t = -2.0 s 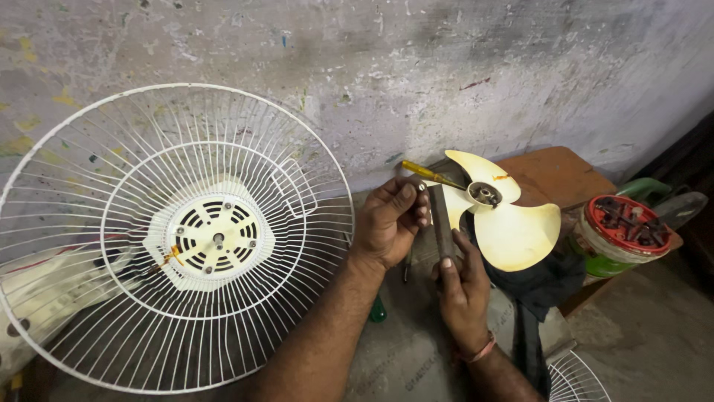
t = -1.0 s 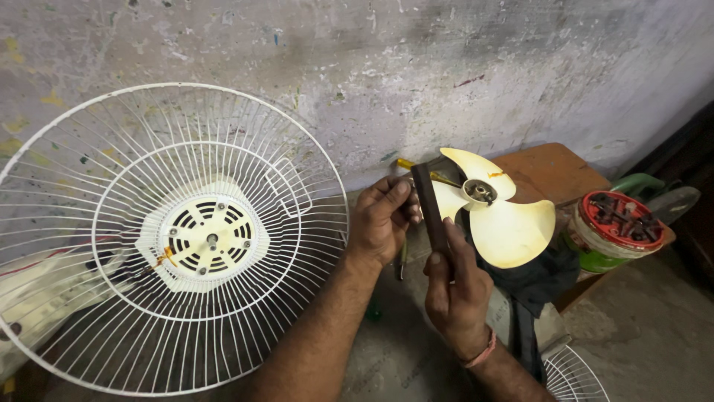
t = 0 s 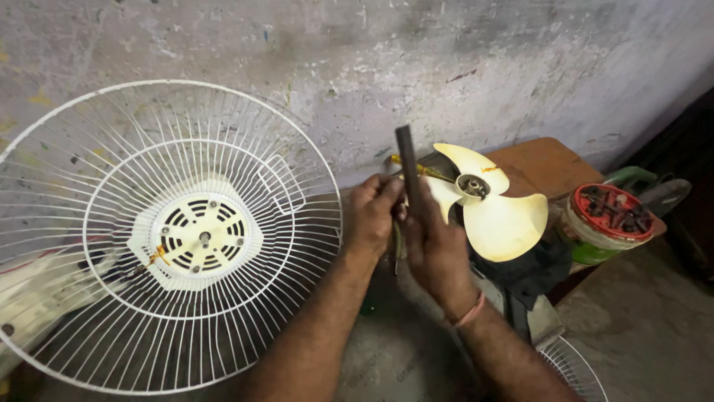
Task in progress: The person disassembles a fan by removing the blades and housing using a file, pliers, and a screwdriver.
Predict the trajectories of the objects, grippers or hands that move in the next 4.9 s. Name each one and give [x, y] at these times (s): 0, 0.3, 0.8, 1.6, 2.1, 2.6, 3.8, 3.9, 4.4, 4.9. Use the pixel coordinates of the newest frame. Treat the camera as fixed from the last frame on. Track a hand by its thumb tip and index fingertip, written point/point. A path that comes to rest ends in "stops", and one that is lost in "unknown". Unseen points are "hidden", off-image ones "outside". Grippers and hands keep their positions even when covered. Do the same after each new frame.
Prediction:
flat metal file: [412, 176] [409, 170] [418, 209] [432, 194] [415, 204] [427, 212] [392, 198] [402, 202] [457, 218] [455, 222]
left hand: [399, 181]/[402, 187] [397, 185]/[401, 192] [403, 177]/[403, 179] [418, 189]/[421, 194] [401, 178]/[406, 186] [417, 182]/[420, 187] [379, 165]/[385, 174] [381, 170]/[385, 173] [406, 182]/[410, 174] [415, 188]/[418, 178]
right hand: [413, 222]/[424, 182] [410, 215]/[416, 176] [428, 256]/[433, 212] [434, 238]/[442, 199] [420, 250]/[425, 206] [427, 250]/[437, 210] [397, 244]/[405, 201] [411, 250]/[418, 205] [454, 263]/[472, 222] [456, 271]/[472, 229]

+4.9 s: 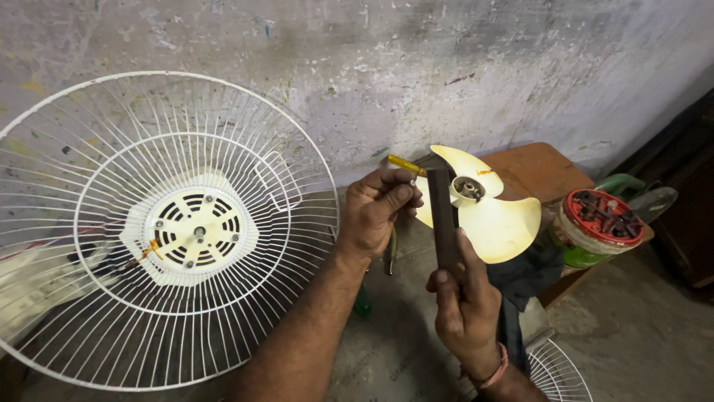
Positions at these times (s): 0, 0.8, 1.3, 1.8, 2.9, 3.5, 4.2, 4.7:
flat metal file: [444, 223] [435, 228] [432, 231] [420, 194] [414, 187] [428, 191] [420, 207] [396, 196]
left hand: [405, 189]/[408, 179] [407, 192]/[407, 182] [411, 189]/[415, 187] [406, 191]/[406, 189] [403, 189]/[404, 192] [416, 194]/[415, 198] [410, 186]/[409, 187] [379, 170]/[381, 174]
right hand: [445, 272]/[461, 230] [444, 275]/[453, 234] [437, 278]/[446, 241] [423, 245]/[434, 203] [418, 235]/[429, 193] [428, 232]/[439, 196] [416, 247]/[433, 209] [402, 244]/[412, 202]

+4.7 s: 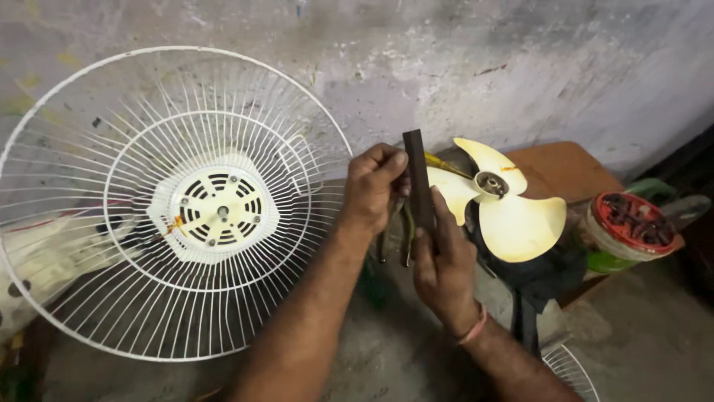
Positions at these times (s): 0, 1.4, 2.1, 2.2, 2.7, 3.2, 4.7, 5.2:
flat metal file: [421, 184] hidden hidden [412, 254] stops
small metal pin: hidden [424, 240] [326, 227] [312, 225] [234, 214] [230, 211] [218, 209] [215, 212]
left hand: [403, 156]/[405, 161] [421, 241]/[424, 231] [216, 256]/[203, 231] [207, 247]/[193, 217] [205, 227]/[193, 211] [210, 230]/[192, 208] [214, 234]/[198, 205] [217, 221]/[208, 207]
right hand: [423, 233]/[436, 191] [435, 237]/[421, 235] [365, 256]/[359, 248] [318, 234]/[314, 230] [245, 214]/[246, 204] [237, 215]/[232, 204] [224, 197]/[232, 207] [224, 198]/[233, 210]

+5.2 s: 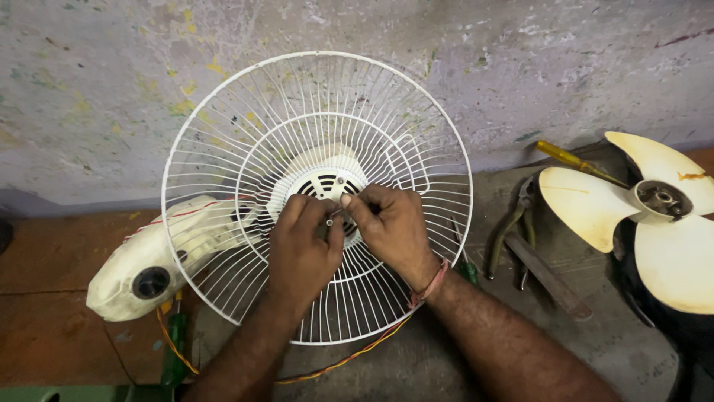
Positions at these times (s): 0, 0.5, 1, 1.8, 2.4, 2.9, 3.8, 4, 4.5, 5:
flat metal file: [546, 276] [546, 276] [546, 276] [546, 276] [546, 276] [546, 276] [582, 292] [586, 290] hidden hidden
green-handled screwdriver: [466, 269] [466, 269] [466, 269] [466, 269] [557, 274] [512, 287] [464, 289] stops
pliers with olive handles: [515, 223] [515, 223] [515, 223] [515, 223] [515, 223] [515, 223] [515, 223] [515, 223] [522, 220] [533, 263]
left hand: [338, 219]/[332, 206] [339, 218]/[332, 211] [340, 219]/[331, 192] [366, 324]/[361, 298] [328, 305]/[320, 283] [315, 246]/[311, 211] [364, 316]/[369, 300] [367, 324]/[372, 308] [312, 322]/[316, 311] [308, 300]/[308, 279]
right hand: [346, 197]/[352, 209] [355, 197]/[354, 196] [353, 194]/[354, 201] [560, 262]/[568, 247] [556, 306]/[565, 282] [558, 320]/[562, 301] [570, 283]/[580, 281] [564, 289]/[592, 283] [503, 234]/[530, 220] [538, 317]/[521, 272]

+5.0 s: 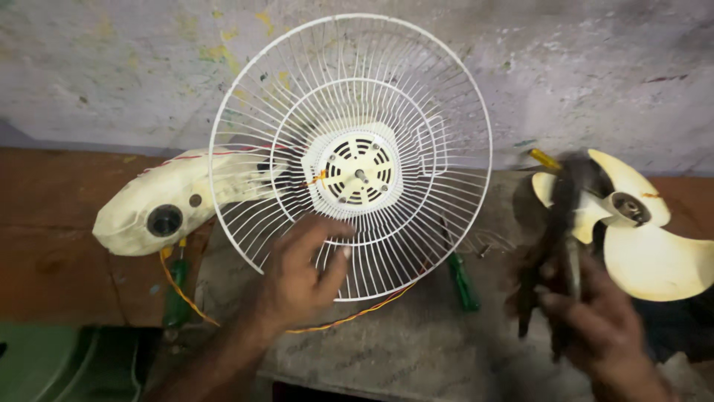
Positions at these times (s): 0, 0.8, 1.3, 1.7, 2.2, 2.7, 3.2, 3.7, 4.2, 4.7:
pliers with olive handles: [558, 246] [506, 179] [510, 156] [551, 144] [471, 154] [475, 139] [467, 144] [455, 150] [456, 149] [460, 156]
white fan body with wire guard: [359, 173] [369, 163] [380, 167] [381, 165] [383, 168] [383, 168] [383, 168] [383, 168] [391, 166] [389, 168]
left hand: [343, 248]/[348, 228] [251, 153]/[265, 134] [268, 174]/[281, 153] [280, 173]/[285, 152] [395, 135]/[414, 103] [435, 137]/[449, 137] [430, 140]/[434, 144] [410, 24]/outside [375, 50]/[360, 30] [375, 63]/[360, 13]
right hand: [547, 296]/[535, 257] [481, 194]/[482, 199] [483, 179]/[482, 168] [510, 167]/[516, 165] [529, 186]/[534, 152] [508, 150]/[523, 108] [501, 160]/[514, 124] [499, 148]/[502, 106] [498, 161]/[512, 113] [502, 172]/[519, 151]

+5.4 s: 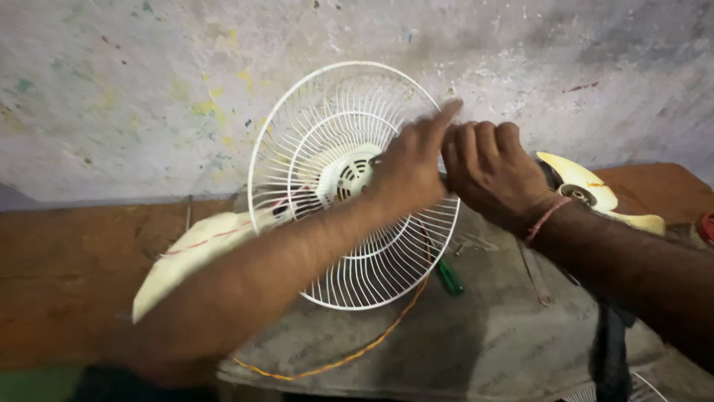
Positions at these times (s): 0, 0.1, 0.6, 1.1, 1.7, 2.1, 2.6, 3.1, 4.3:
pliers with olive handles: [437, 170] [392, 163] [388, 164] [395, 166] [392, 162] [392, 167] [392, 166] [392, 164] [395, 169]
left hand: [457, 170]/[458, 100] [458, 177]/[450, 112] [453, 156]/[435, 136] [474, 161]/[460, 142] [473, 164]/[458, 130] [472, 152]/[456, 133] [469, 161]/[465, 139] [471, 160]/[456, 126] [462, 174]/[462, 143]
right hand: [467, 153]/[471, 133] [465, 170]/[468, 133] [452, 160]/[461, 122] [474, 163]/[477, 149] [471, 170]/[467, 136] [471, 156]/[473, 141] [472, 161]/[482, 145] [468, 162]/[463, 130] [472, 178]/[472, 143]

